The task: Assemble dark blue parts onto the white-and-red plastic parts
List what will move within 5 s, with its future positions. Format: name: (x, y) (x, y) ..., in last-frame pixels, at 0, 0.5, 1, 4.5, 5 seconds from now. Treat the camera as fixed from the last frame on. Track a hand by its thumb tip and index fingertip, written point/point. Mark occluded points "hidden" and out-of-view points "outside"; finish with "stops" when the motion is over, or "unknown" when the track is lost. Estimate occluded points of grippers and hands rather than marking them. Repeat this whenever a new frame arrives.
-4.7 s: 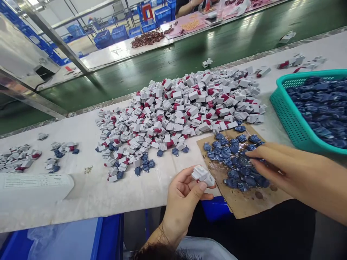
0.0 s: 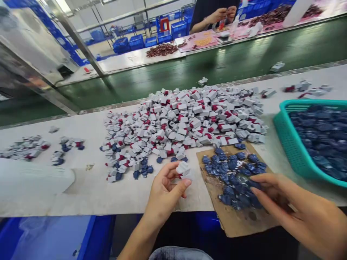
white-and-red plastic part: (184, 170) (205, 188) (207, 187) hidden hidden
white-and-red plastic part: hidden hidden hidden (173, 167) (198, 185)
left hand: (194, 179)/(184, 164) (214, 197)/(205, 191) (219, 196)/(207, 193) (177, 168)/(172, 167) (207, 192)/(196, 183)

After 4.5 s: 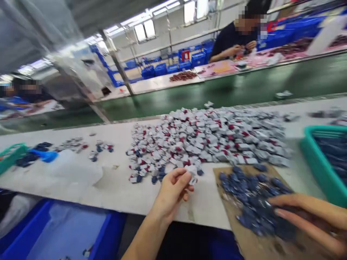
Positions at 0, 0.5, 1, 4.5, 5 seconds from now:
white-and-red plastic part: (191, 173) (214, 197) (216, 198) hidden hidden
white-and-red plastic part: hidden hidden hidden (156, 114) (210, 190)
left hand: (196, 173)/(190, 175) (223, 203)/(212, 196) (224, 206)/(218, 193) (160, 116)/(159, 115) (219, 195)/(215, 188)

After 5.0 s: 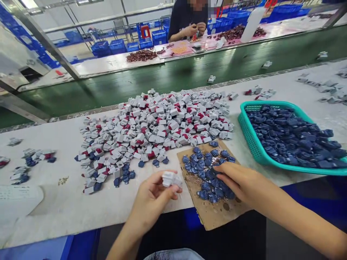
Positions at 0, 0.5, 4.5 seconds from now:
white-and-red plastic part: (171, 179) (182, 183) hidden
left hand: (179, 184)/(176, 176) (187, 188)/(188, 193) (179, 186)/(176, 172)
right hand: (222, 177)/(217, 177) (220, 175)/(215, 176) (220, 175)/(224, 180)

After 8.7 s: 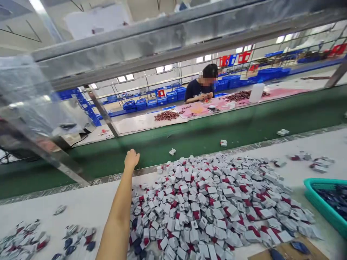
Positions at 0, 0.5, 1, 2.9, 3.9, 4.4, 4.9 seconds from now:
white squeeze bottle with blue nozzle: hidden hidden outside (87, 192) (83, 201) stops
left hand: (141, 153)/(138, 152) (168, 152)/(164, 148) (166, 161)/(163, 157) unknown

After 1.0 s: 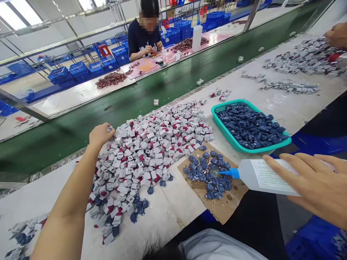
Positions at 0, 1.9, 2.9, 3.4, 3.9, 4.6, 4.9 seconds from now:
white squeeze bottle with blue nozzle: (268, 176) (2, 195) (3, 205) stops
right hand: (284, 184)/(263, 161) outside/(4, 193) (113, 132)/(115, 129) unknown

